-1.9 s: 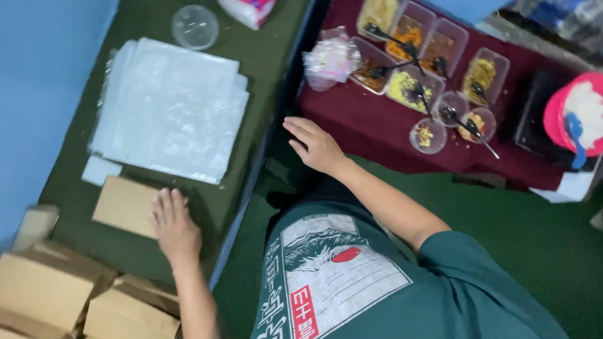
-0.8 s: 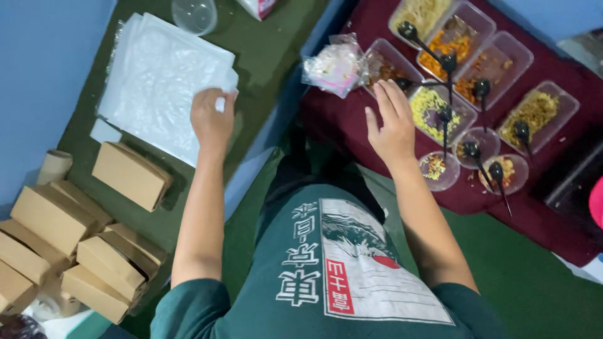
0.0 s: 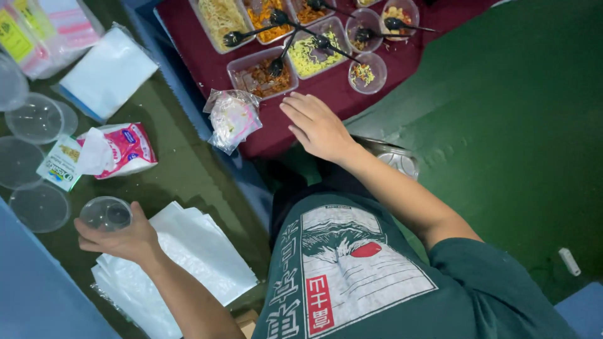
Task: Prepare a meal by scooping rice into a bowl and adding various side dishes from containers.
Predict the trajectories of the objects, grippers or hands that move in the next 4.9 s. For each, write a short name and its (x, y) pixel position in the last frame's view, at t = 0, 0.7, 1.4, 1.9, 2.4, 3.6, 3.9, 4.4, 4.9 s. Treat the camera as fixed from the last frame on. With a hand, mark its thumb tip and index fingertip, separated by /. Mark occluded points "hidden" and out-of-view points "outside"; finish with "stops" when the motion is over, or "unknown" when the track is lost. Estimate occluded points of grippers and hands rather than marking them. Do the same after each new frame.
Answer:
clear round plastic cup: (106, 216) (184, 155) (331, 71) (370, 44) (373, 44) outside outside outside outside
left hand: (133, 201)/(76, 220) (216, 156)/(145, 152) (347, 91)/(307, 49) (384, 66)/(352, 16) (385, 70)/(359, 15) outside outside outside outside
right hand: (289, 127)/(281, 107) (307, 115)/(302, 88) (392, 56)/(402, 21) (419, 42)/(432, 8) (426, 52)/(443, 20) outside outside outside outside

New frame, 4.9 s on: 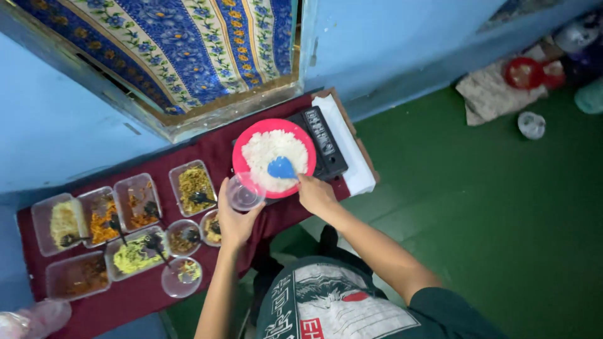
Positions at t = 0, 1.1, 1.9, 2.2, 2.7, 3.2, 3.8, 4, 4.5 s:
clear round plastic cup: (245, 192) (237, 192) (249, 182) (252, 180) (254, 180) (256, 181) (256, 180) (259, 171) (266, 167)
blue plastic rice paddle: (285, 169) (294, 158) (293, 136) (292, 142) (291, 150) (289, 157) (293, 155) (292, 149) (272, 156)
left hand: (265, 203)/(226, 177) (259, 198)/(212, 183) (268, 188)/(232, 177) (271, 187)/(234, 175) (271, 188)/(236, 173) (272, 189)/(239, 175) (270, 184)/(235, 170) (272, 180)/(238, 161) (280, 173)/(244, 154)
right hand: (301, 187)/(300, 180) (312, 166)/(314, 165) (312, 155)/(304, 138) (307, 154)/(301, 144) (303, 157)/(301, 156) (299, 160)/(303, 168) (308, 158)/(304, 155) (312, 153)/(306, 147) (303, 162)/(288, 159)

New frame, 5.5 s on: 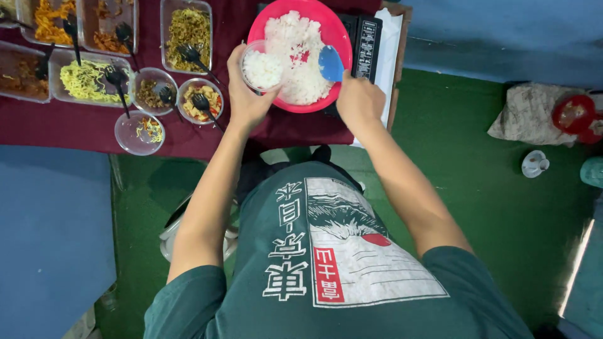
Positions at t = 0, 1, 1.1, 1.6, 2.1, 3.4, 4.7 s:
clear round plastic cup: (263, 67) (274, 74) (273, 73) (278, 63) (289, 61) (289, 67) (287, 61)
blue plastic rice paddle: (332, 65) (304, 72) (304, 73) (327, 50) (314, 42) (317, 56) (302, 77)
left hand: (281, 85)/(243, 47) (288, 91)/(256, 53) (288, 90)/(258, 53) (296, 78)/(258, 31) (303, 80)/(269, 29) (305, 86)/(275, 40) (263, 44)/(275, 32)
right hand: (352, 92)/(348, 75) (318, 85)/(316, 80) (317, 85)/(315, 81) (343, 81)/(342, 63) (348, 75)/(334, 61) (343, 88)/(340, 72) (328, 105)/(321, 90)

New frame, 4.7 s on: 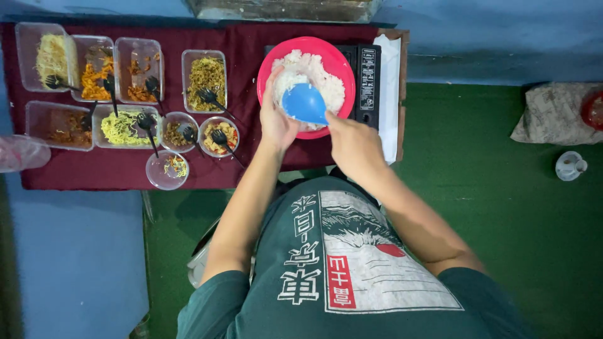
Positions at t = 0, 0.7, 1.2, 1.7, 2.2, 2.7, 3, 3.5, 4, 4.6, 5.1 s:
clear round plastic cup: (293, 91) (292, 100) (255, 102) (253, 103) (260, 99) (283, 93) (287, 90) (288, 90) (287, 86) (292, 92) (295, 99)
blue plastic rice paddle: (306, 105) (307, 100) (345, 68) (325, 70) (322, 87) (308, 78) (322, 63) (304, 96) (303, 89) (305, 91) (307, 101)
left hand: (270, 79)/(280, 68) (269, 87)/(290, 81) (227, 94)/(245, 81) (227, 95)/(247, 83) (236, 86)/(249, 77) (263, 77)/(279, 69) (260, 75)/(284, 68) (268, 74)/(285, 68) (265, 61)/(285, 55) (270, 74)/(287, 72) (277, 77)/(297, 79)
right hand: (333, 128)/(325, 114) (332, 123)/(326, 111) (363, 89)/(359, 82) (338, 88)/(334, 76) (338, 99)/(336, 97) (339, 100)/(334, 103) (348, 96)/(344, 80) (329, 112)/(321, 110) (332, 105)/(321, 106) (336, 113)/(323, 105) (334, 116)/(326, 110)

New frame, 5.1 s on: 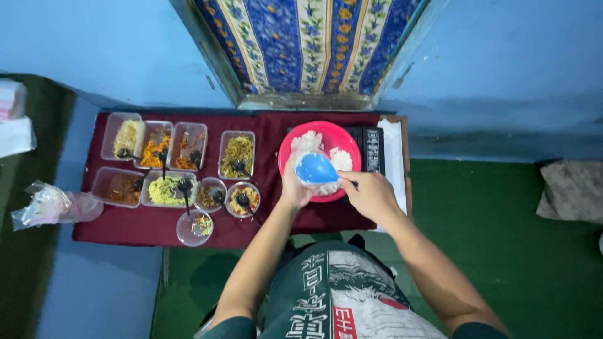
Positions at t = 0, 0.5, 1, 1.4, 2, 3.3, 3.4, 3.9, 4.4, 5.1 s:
blue plastic rice paddle: (318, 169) (321, 171) (323, 157) (319, 163) (319, 165) (311, 173) (313, 167) (320, 168) (321, 164) (320, 170)
left hand: (296, 152)/(312, 154) (292, 152)/(315, 154) (295, 147)/(316, 141) (292, 147)/(314, 145) (293, 150)/(316, 145) (283, 152)/(303, 152) (281, 158)/(299, 156) (292, 152)/(310, 152) (291, 151)/(316, 151) (291, 142)/(314, 151)
right hand: (340, 181)/(334, 176) (346, 181)/(338, 176) (345, 168)/(343, 160) (344, 172)/(336, 166) (341, 174)/(338, 167) (334, 181)/(326, 182) (335, 179)/(328, 175) (342, 176)/(335, 176) stops

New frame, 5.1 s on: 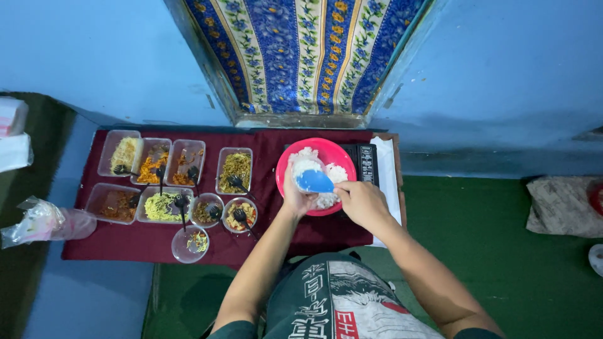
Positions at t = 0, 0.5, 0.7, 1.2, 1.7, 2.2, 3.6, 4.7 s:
left hand: (289, 156)/(311, 165) (296, 157)/(311, 160) (291, 156)/(307, 150) (290, 157)/(307, 156) (285, 164)/(308, 164) (292, 163)/(307, 168) (283, 161)/(306, 161) (287, 166)/(304, 163)

